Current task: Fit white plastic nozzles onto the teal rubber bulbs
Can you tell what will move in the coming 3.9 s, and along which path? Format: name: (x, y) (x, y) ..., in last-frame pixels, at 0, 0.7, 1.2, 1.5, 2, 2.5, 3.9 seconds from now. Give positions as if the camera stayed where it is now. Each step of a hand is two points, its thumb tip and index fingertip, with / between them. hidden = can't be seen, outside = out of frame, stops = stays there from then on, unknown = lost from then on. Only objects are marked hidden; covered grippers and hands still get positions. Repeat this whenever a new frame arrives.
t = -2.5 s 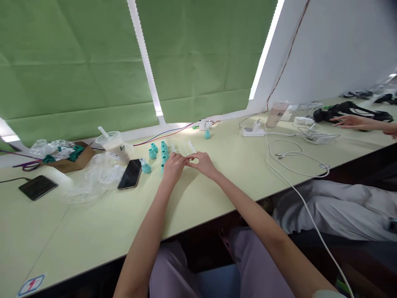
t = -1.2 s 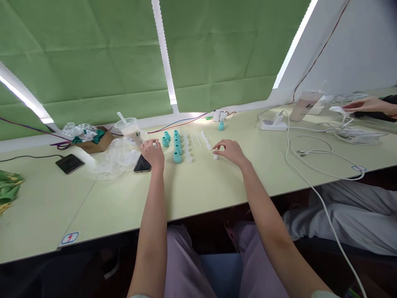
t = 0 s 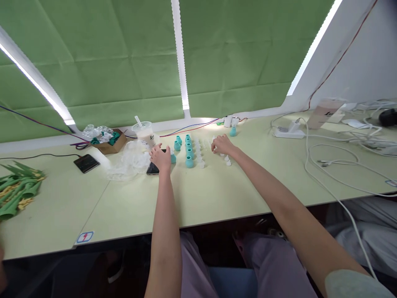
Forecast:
teal rubber bulb: (173, 159) (170, 150) (208, 152) stops
left hand: (167, 146)/(162, 144) (174, 148)/(172, 147) (210, 150)/(209, 154) (210, 151)/(208, 152) stops
right hand: (215, 152)/(214, 151) (209, 146)/(207, 145) (213, 145)/(208, 144) (214, 145)/(211, 146) (212, 147)/(211, 149) (217, 142)/(215, 146) (214, 146)/(209, 146)

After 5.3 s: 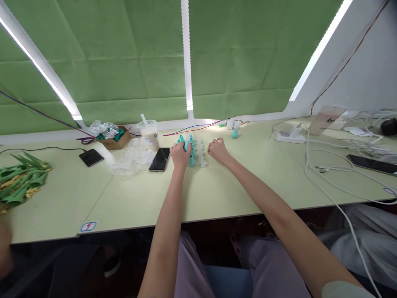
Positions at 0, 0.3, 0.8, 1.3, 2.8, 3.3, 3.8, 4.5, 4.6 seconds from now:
teal rubber bulb: (187, 146) (187, 145) (203, 150) (203, 148) (179, 150) (181, 150) stops
teal rubber bulb: (235, 133) (235, 133) (235, 133) (235, 133) (235, 133) (235, 133) (234, 133) (205, 145) (205, 147)
white plastic nozzle: (236, 125) (236, 125) (236, 125) (236, 125) (236, 125) (236, 125) (237, 122) (213, 143) (213, 145)
translucent plastic collar: (189, 138) (189, 139) (207, 147) (208, 146) (205, 163) (208, 168) stops
left hand: (189, 144)/(188, 148) (191, 144)/(189, 146) (206, 151)/(202, 148) (206, 149)/(201, 149) (181, 148)/(177, 148) (176, 144)/(169, 143) (173, 142)/(171, 142) (207, 149)/(205, 142) (207, 149)/(204, 145)
right hand: (210, 150)/(209, 154) (209, 151)/(208, 154) (206, 147)/(204, 143) (208, 147)/(205, 145) (204, 171)/(201, 165) (219, 138)/(214, 137) (235, 126)/(235, 121) (210, 144)/(214, 143) (210, 146)/(213, 146)

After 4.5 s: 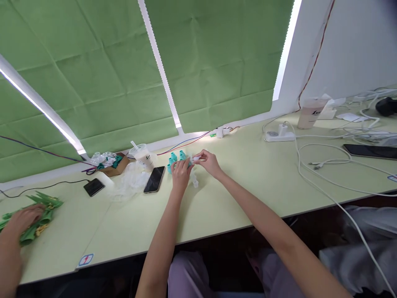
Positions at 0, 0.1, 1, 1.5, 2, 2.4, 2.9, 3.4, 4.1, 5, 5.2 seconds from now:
teal rubber bulb: (188, 163) (188, 164) (164, 170) (166, 174) (167, 180) stops
white plastic nozzle: (196, 159) (197, 161) (203, 155) (202, 157) (201, 158) (204, 158) (193, 162) stops
translucent plastic collar: (192, 161) (192, 161) hidden hidden hidden hidden (163, 174) stops
left hand: (193, 165)/(192, 158) (193, 165)/(192, 161) (166, 164)/(161, 162) (165, 166)/(160, 164) (171, 171)/(166, 166) (171, 161)/(167, 158) (193, 164)/(192, 162) (191, 165)/(191, 162) (193, 165)/(193, 165) (188, 165)/(190, 164) (189, 165)/(190, 165)
right hand: (193, 161)/(197, 159) (193, 162)/(198, 161) (203, 154)/(204, 153) (203, 155)/(204, 155) (201, 157)/(204, 157) (200, 159)/(202, 158) (194, 162)/(195, 162) (194, 162)/(192, 162) (194, 161)/(196, 161) (208, 166)/(204, 167) (207, 166)/(204, 168)

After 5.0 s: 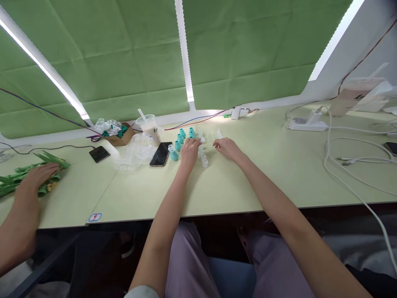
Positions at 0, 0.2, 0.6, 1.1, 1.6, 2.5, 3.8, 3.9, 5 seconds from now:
teal rubber bulb: (174, 156) (174, 156) (174, 156) (174, 156) (174, 156) (199, 146) (190, 142) (186, 141) (184, 141)
white plastic nozzle: (202, 140) (202, 140) (203, 141) (216, 144) (234, 162) hidden (235, 162) hidden hidden
translucent plastic collar: (171, 149) (171, 149) (171, 149) (171, 149) (182, 146) (203, 140) (193, 135) (189, 134) (187, 133)
left hand: (199, 142)/(201, 141) (200, 143)/(200, 143) (200, 143)/(201, 143) (198, 139)/(196, 136) (176, 153)/(167, 146) (203, 146)/(199, 141) (194, 142)/(189, 136) (190, 139)/(185, 136) (188, 139)/(185, 137)
right hand: (219, 147)/(213, 147) (218, 147)/(214, 149) (215, 143)/(211, 141) (217, 147)/(215, 145) (236, 163)/(236, 161) (208, 141)/(204, 140) (228, 131)/(225, 133) (217, 142)/(217, 146) (212, 148)/(212, 150)

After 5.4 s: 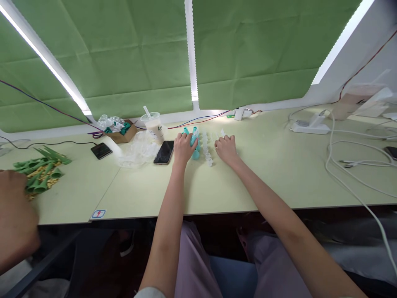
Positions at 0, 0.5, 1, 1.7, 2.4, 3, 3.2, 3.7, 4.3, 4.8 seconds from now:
teal rubber bulb: (194, 139) (207, 146) (209, 144) (173, 137) (182, 151) stops
translucent plastic collar: (196, 132) (210, 141) (211, 142) (223, 133) (210, 163) (209, 165) (209, 166) (210, 169) stops
left hand: (197, 139)/(193, 136) (211, 146)/(206, 141) (214, 145)/(206, 148) (178, 131)/(176, 137) (186, 146)/(180, 146) (185, 150)/(180, 148) (186, 149)/(180, 148) (185, 150)/(180, 148) (184, 152)/(179, 146) (183, 153)/(180, 147)
right hand: (218, 146)/(216, 147) (210, 141)/(208, 138) (212, 139)/(210, 141) (223, 135)/(221, 129) (214, 167)/(208, 167) (213, 171)/(209, 169) (213, 171)/(209, 168) (213, 171)/(207, 166) (264, 134)/(260, 130) (260, 138)/(256, 134)

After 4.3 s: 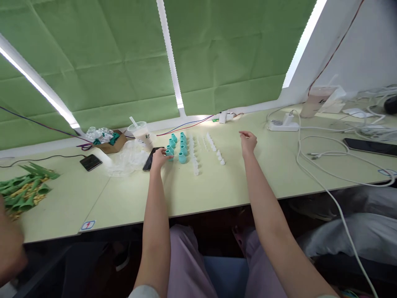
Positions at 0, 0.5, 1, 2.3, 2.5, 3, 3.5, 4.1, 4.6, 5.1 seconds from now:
white plastic nozzle: (218, 154) (218, 154) (218, 154) (218, 154) (218, 154) (218, 154) (218, 153) (198, 146) (195, 145) (193, 144)
left hand: (172, 158)/(168, 152) (172, 159)/(168, 154) (172, 158)/(168, 153) (156, 151)/(163, 156) (155, 151)/(162, 156) (156, 145)/(164, 151) (156, 145)/(163, 150) (198, 148)/(197, 145) (196, 146)/(196, 143) (193, 147)/(194, 141)
right hand: (242, 136)/(239, 132) (240, 139)/(237, 136) (237, 140)/(234, 138) (235, 144)/(230, 143) (233, 144)/(229, 143) (218, 145)/(218, 145) (218, 151)/(219, 151) (202, 146)/(202, 146) (202, 145)/(203, 146) (208, 150)/(207, 153)

